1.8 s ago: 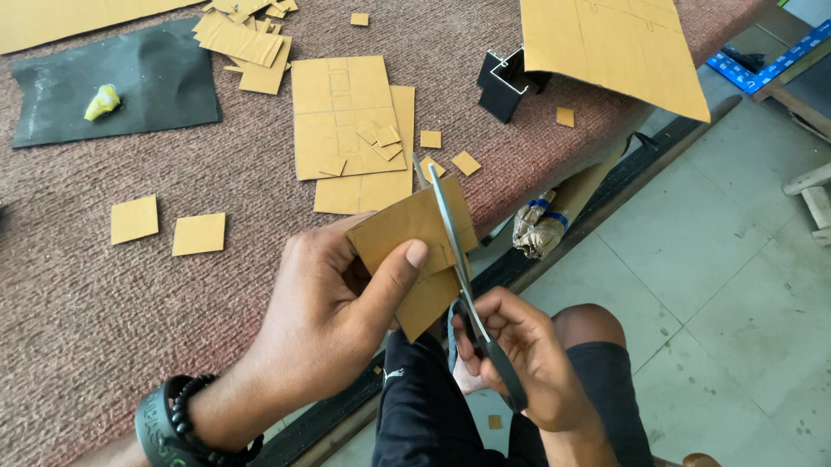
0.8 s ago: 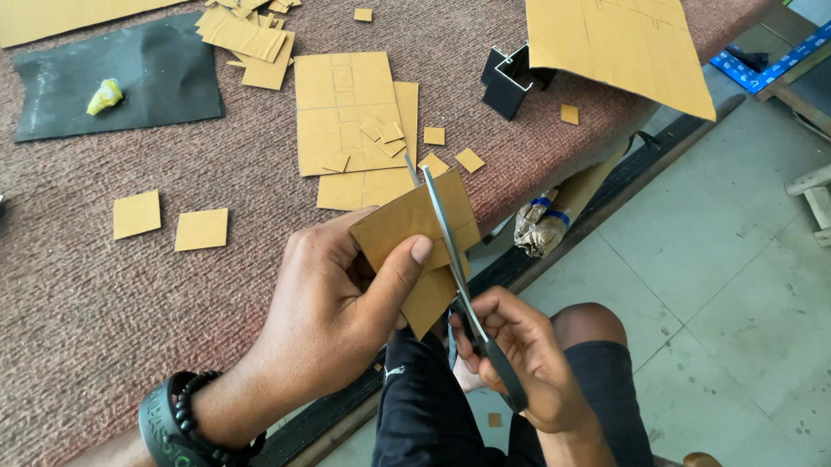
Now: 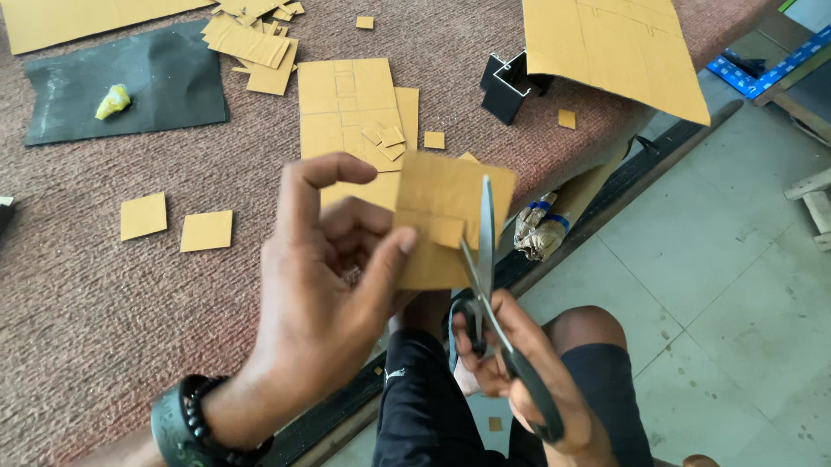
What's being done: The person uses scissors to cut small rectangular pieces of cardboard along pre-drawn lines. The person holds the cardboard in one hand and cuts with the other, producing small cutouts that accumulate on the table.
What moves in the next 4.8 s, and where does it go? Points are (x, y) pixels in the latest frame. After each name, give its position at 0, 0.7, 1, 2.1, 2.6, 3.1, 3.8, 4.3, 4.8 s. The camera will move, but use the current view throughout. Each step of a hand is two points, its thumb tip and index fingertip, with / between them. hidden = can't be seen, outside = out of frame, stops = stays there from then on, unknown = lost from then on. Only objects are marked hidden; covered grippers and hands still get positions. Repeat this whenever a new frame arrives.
black-handled scissors: (488, 311) (488, 353) (488, 354) (476, 346) (474, 346) (442, 363) (521, 321) (470, 314) (485, 317)
small marked cardboard piece: (448, 221) (448, 277) (447, 277) (435, 268) (447, 283) (395, 209) (423, 227) (452, 218) (440, 167)
left hand: (409, 236)/(367, 186) (419, 252)/(445, 233) (416, 247)/(441, 229) (408, 240)/(434, 221) (422, 254)/(446, 240) (341, 192)/(329, 189) (399, 237)/(377, 243) (420, 242)/(396, 279) (411, 217)/(388, 278)
right hand: (486, 308)/(470, 329) (523, 395)/(481, 370) (487, 371)/(466, 365) (493, 399)/(470, 369) (491, 396)/(459, 361) (464, 395)/(444, 385) (521, 365)/(517, 343) (472, 371)/(465, 336) (495, 327)/(475, 332)

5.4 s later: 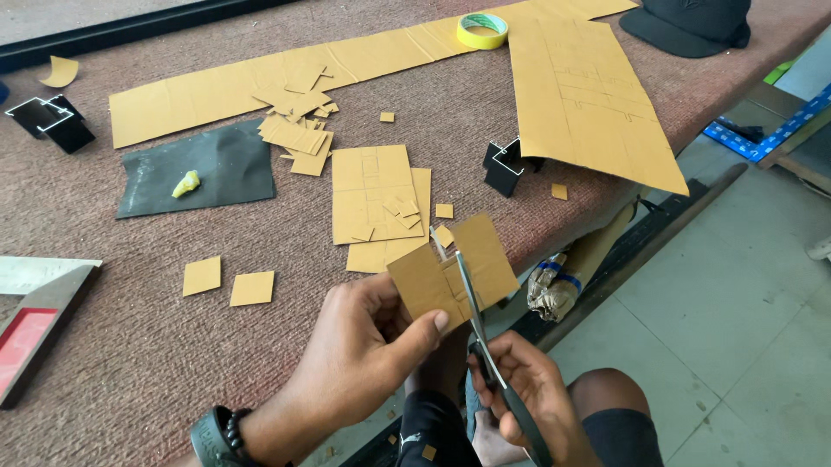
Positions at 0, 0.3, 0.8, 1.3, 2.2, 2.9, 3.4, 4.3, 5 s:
black-handled scissors: (484, 348) (481, 351) (480, 352) (477, 349) (480, 353) (472, 342) (452, 309) (492, 349) (469, 373)
small marked cardboard piece: (454, 275) (459, 276) (461, 276) (455, 273) (468, 300) (460, 295) (414, 252) (409, 250) (422, 253)
left hand: (442, 316)/(440, 323) (442, 317)/(436, 337) (442, 314)/(434, 341) (440, 311)/(436, 341) (440, 302)/(413, 359) (435, 298)/(419, 351) (397, 256)/(387, 305) (381, 252)/(357, 287) (393, 258)/(368, 286)
right hand: (500, 399)/(469, 366) (489, 381)/(470, 372) (487, 383)/(468, 374) (495, 411)/(470, 374) (490, 407)/(470, 376) (479, 399)/(465, 376) (472, 352)/(454, 346) (523, 391)/(484, 391) (522, 416)/(478, 419)

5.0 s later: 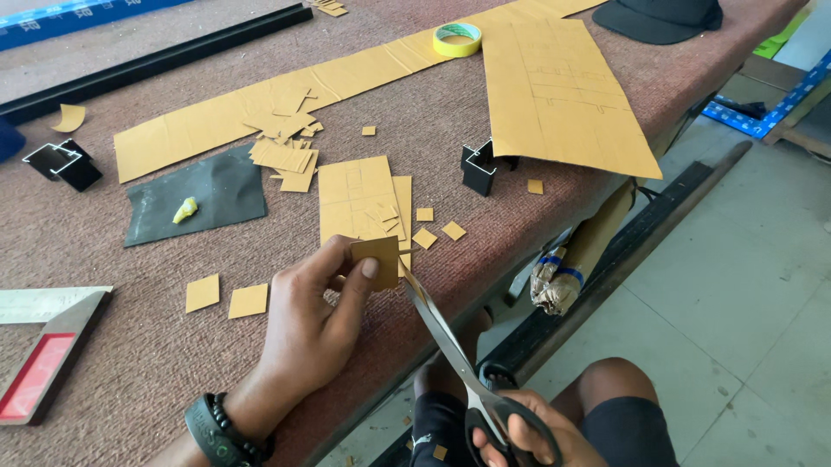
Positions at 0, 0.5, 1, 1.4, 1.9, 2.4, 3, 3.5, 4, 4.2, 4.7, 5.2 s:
black-handled scissors: (465, 370) (490, 371) (499, 369) (494, 378) (480, 426) (514, 379) (453, 362) (440, 352) (437, 349) (436, 349) (442, 359) (440, 358)
small marked cardboard piece: (396, 257) (437, 278) (431, 277) (414, 305) (444, 290) (357, 281) (390, 298) stops
plain rectangular cardboard offcut: hidden (353, 257) (296, 138) stops
left hand: (368, 263)/(348, 291) (345, 248)/(325, 282) (346, 179)/(347, 157) (393, 274)/(423, 242) (405, 282)/(407, 296) (366, 261)/(367, 238) (393, 291)/(395, 268) (389, 296)/(391, 273) (383, 293)/(391, 275) (383, 294)/(389, 275) (383, 291)/(380, 269) (385, 291)/(379, 273)
right hand: (517, 408)/(478, 415) (521, 427)/(500, 418) (516, 422)/(513, 414) (521, 439)/(518, 423) outside/(485, 454) (517, 403)/(516, 407) (476, 404)/(446, 382) (458, 397)/(434, 374) (451, 394)/(432, 378) (446, 395)/(433, 382) (457, 403)/(431, 383) (450, 404)/(431, 380)

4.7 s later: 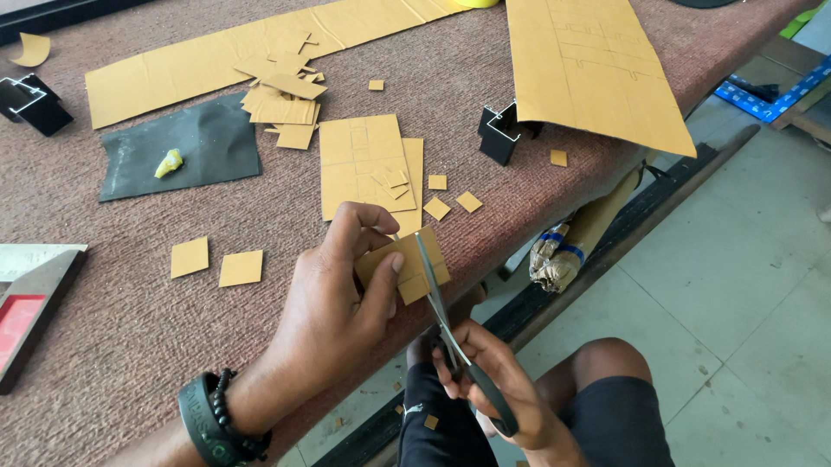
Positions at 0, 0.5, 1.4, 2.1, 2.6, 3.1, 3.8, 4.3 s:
black-handled scissors: (451, 335) (449, 333) (443, 329) (462, 333) (474, 330) (462, 312) (481, 323) (473, 320)
small marked cardboard piece: (405, 266) (405, 267) (405, 267) (429, 265) (441, 286) (425, 273) (370, 243) (403, 211)
left hand: (394, 261)/(392, 237) (396, 261)/(390, 241) (394, 263)/(393, 246) (416, 275)/(409, 278) (433, 296)/(442, 307) (426, 284)/(434, 296) (364, 242)/(371, 246) (401, 258)/(396, 264)
right hand: (468, 382)/(437, 358) (460, 383)/(437, 356) (454, 380)/(438, 364) (468, 389)/(456, 353) (491, 377)/(459, 338) (471, 357)/(454, 333) (498, 380)/(492, 349) (478, 373)/(471, 359)

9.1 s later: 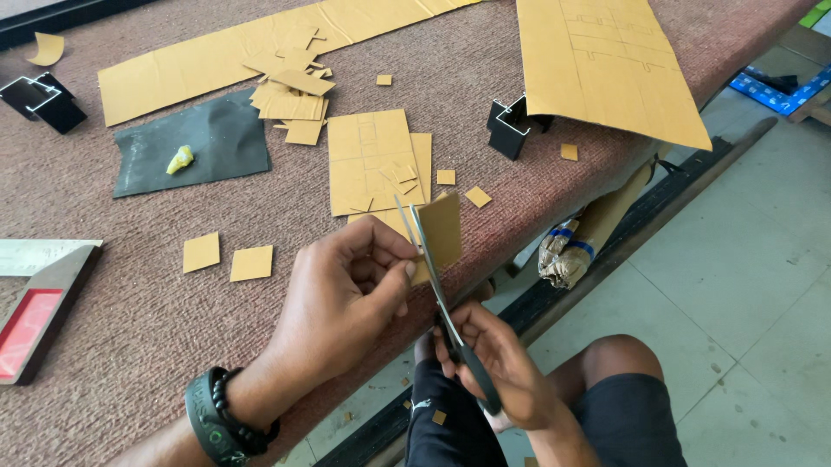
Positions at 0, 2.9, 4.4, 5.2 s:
black-handled scissors: (444, 311) (516, 400) (581, 390) (499, 275)
small marked cardboard piece: (436, 235) hidden (320, 122) (320, 122)
larger cardboard rectangle with pencil lines: (374, 161) (377, 175) (429, 188) (434, 189)
left hand: (406, 268)/(412, 266) (399, 164)/(395, 101) (422, 237)/(424, 209) (406, 224)/(410, 259)
right hand: (454, 365)/(440, 338) (525, 433)/(528, 419) (597, 465)/(570, 402) (507, 318)/(487, 289)

